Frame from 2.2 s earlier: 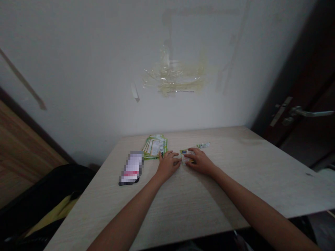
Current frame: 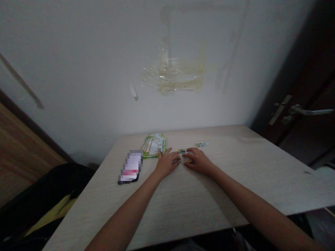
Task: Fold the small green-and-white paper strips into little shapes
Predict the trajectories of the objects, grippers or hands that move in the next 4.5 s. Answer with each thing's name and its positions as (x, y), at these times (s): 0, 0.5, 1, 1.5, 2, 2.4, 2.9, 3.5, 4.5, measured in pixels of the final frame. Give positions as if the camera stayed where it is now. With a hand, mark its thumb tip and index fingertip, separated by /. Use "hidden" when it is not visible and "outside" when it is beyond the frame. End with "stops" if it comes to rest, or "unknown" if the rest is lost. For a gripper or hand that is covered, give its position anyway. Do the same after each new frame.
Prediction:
left hand: (180, 162)/(181, 160) (182, 161)/(182, 156) (182, 161)/(183, 157) (182, 161)/(183, 157) (182, 161)/(183, 157) (181, 161)/(183, 157) (185, 162)/(183, 157) (184, 162)/(184, 155) (184, 162)/(185, 155)
right hand: (186, 164)/(182, 155) (190, 155)/(186, 156) (191, 155)/(190, 156) (191, 154)/(190, 156) (193, 157)/(190, 156) (194, 162)/(190, 156) (194, 164)/(191, 156) (193, 154)/(189, 154) (192, 153)/(189, 149)

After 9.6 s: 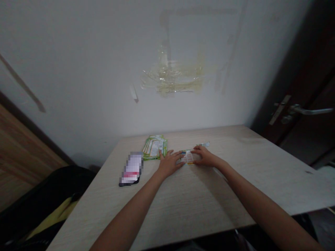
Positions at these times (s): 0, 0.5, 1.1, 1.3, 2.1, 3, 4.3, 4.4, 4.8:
right hand: (194, 163)/(191, 152) (195, 165)/(191, 153) (195, 157)/(193, 158) (194, 155)/(192, 156) (194, 154)/(190, 150) (195, 160)/(191, 152) (195, 156)/(192, 156) stops

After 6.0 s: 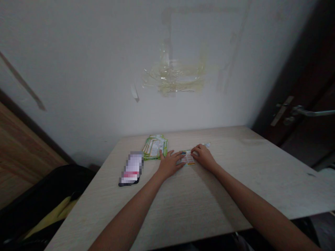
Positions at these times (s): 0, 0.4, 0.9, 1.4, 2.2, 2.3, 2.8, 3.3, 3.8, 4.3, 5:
right hand: (192, 154)/(191, 152) (193, 157)/(191, 153) (196, 166)/(191, 156) (195, 167)/(191, 157) (192, 164)/(189, 162) (192, 164)/(189, 163) (195, 157)/(193, 158) (193, 158)/(192, 158) (196, 158)/(190, 147) (192, 165)/(188, 158) (191, 166)/(188, 160)

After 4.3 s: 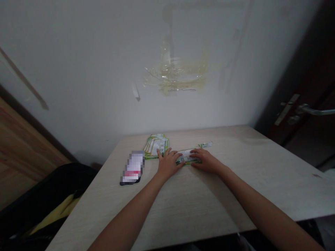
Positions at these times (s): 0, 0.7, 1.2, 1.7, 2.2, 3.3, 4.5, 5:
right hand: (193, 164)/(189, 157) (192, 165)/(189, 160) (192, 159)/(190, 159) (195, 157)/(193, 156) (193, 156)/(191, 156) (194, 157)/(190, 156) (191, 159)/(186, 153) (190, 159)/(185, 153)

